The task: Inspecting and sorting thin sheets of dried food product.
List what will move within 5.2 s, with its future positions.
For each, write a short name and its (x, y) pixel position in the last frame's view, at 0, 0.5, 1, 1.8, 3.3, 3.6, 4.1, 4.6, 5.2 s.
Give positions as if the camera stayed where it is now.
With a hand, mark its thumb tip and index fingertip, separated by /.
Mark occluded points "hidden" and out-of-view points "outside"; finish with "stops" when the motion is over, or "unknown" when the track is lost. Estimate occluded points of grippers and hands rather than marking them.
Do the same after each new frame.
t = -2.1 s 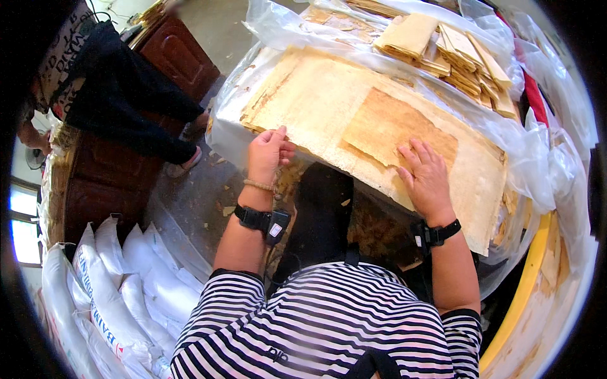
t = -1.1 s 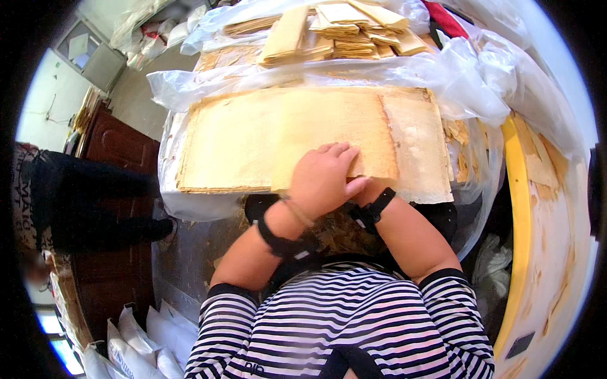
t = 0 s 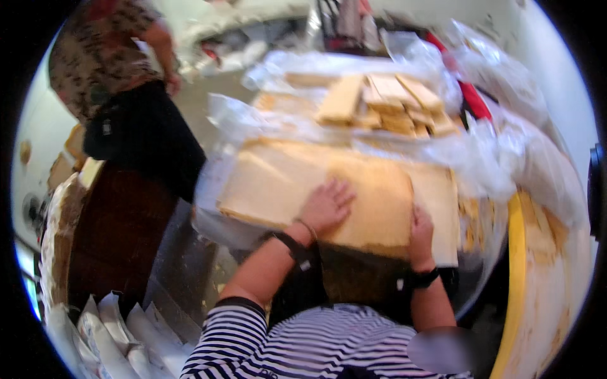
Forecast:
thin yellow tofu skin sheet with darker patch: (377, 202) (378, 206) (364, 217) (332, 181) (345, 229) (346, 220) (346, 209) (352, 210) (348, 214)
left hand: (347, 209)/(352, 193) (302, 218)/(288, 204) (285, 188)/(291, 166) (310, 200)/(310, 204) (300, 252)/(319, 244) (299, 230)/(301, 229) (304, 207)/(294, 207) (359, 237)/(353, 200) (342, 238)/(342, 205)
right hand: (407, 212)/(406, 204) (449, 263)/(435, 268) (403, 272)/(390, 276) (361, 226)/(362, 198) (386, 247)/(377, 241) (388, 234)/(385, 227) (383, 209)/(387, 212) (372, 206)/(383, 176) (357, 226)/(360, 201)

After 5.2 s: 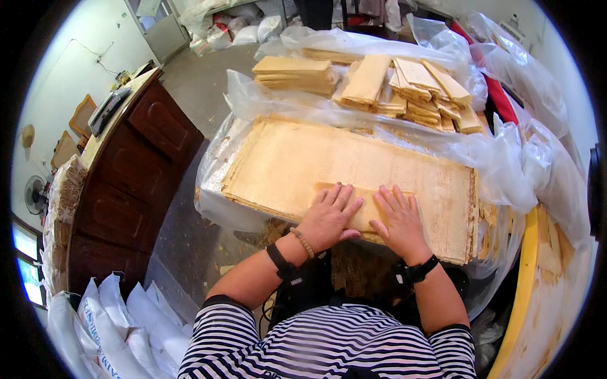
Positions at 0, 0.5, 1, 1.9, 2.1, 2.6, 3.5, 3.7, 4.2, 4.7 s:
thin yellow tofu skin sheet with darker patch: (366, 208) (389, 167) (364, 70) (371, 72) stops
long thin yellow tofu skin sheet: (349, 171) (349, 171) (349, 171) (349, 171) (349, 171) (393, 197) (382, 187) (378, 183) (372, 182) (370, 183)
left hand: (356, 231)/(359, 197) (341, 188)/(354, 168) (368, 100)/(364, 88) (428, 252)/(437, 235) (435, 247)/(443, 232) (437, 245)/(448, 233) (435, 211)/(433, 208) (430, 221)/(438, 214) (430, 227)/(433, 223) (428, 230)/(441, 222)
right hand: (373, 221)/(379, 194) (438, 225)/(449, 204) (431, 224)/(442, 204) (460, 266)/(451, 255) (462, 260)/(450, 253) (452, 251)/(445, 251) (459, 237)/(452, 239) (476, 197)/(454, 201) (462, 170)/(457, 181) (457, 162)/(455, 176)

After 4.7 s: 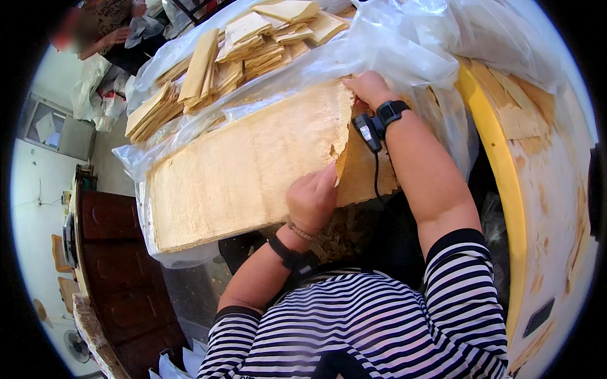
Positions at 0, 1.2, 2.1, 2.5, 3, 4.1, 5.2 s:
long thin yellow tofu skin sheet: (254, 166) (259, 166) (263, 165) (263, 165) (262, 165) (259, 167) (237, 182)
left hand: (329, 179)/(335, 163) (335, 180)/(341, 162) (340, 181)/(347, 165) (336, 181)/(347, 163) (336, 180)/(347, 163) (334, 174)/(341, 162) (195, 252)/(192, 247)
right hand: (339, 78)/(349, 92) (355, 91)/(358, 102) (386, 106)/(387, 125) (367, 111)/(371, 123) (378, 116)/(384, 129) (390, 148)/(396, 150) (296, 239)/(288, 232)

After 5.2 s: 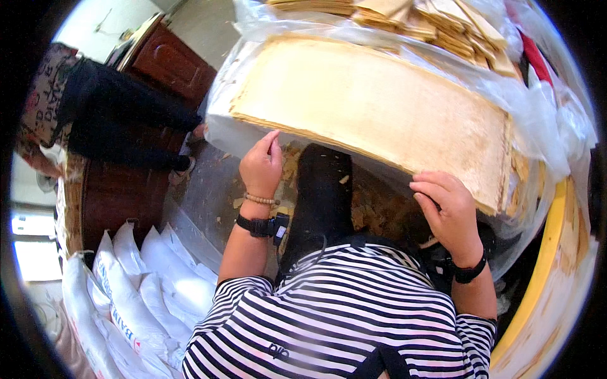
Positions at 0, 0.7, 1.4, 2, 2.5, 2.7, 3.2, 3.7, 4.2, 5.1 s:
long thin yellow tofu skin sheet: (370, 109) (334, 97) (336, 95) (339, 91) (348, 88) (354, 88) (327, 68) (328, 56) (361, 53) (494, 118)
left hand: (279, 140)/(280, 132) (265, 122)/(266, 111) (268, 123)/(269, 111) (280, 115)/(280, 109) (288, 111)/(287, 110) (289, 102)/(289, 98) (302, 69)/(302, 68) (308, 66)/(308, 56) (307, 67)/(316, 59) (389, 114)/(394, 94)
right hand: (421, 195)/(420, 185) (307, 129)/(307, 107) (297, 114)/(301, 108) (295, 100)/(303, 101) (293, 94)/(297, 94) (291, 83)/(299, 84) (306, 72)/(322, 84) (328, 65)/(346, 86) (353, 83)/(367, 103) (541, 128)/(539, 123)

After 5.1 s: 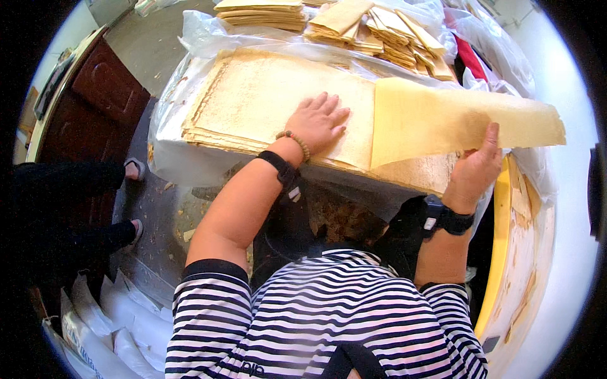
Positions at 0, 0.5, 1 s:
long thin yellow tofu skin sheet: (446, 121) (487, 138) (498, 138)
left hand: (343, 126)/(346, 106) (342, 131)/(342, 106) (391, 152)/(393, 132)
right hand: (489, 125)/(485, 121) (564, 151)/(563, 144) (579, 159)/(573, 150)

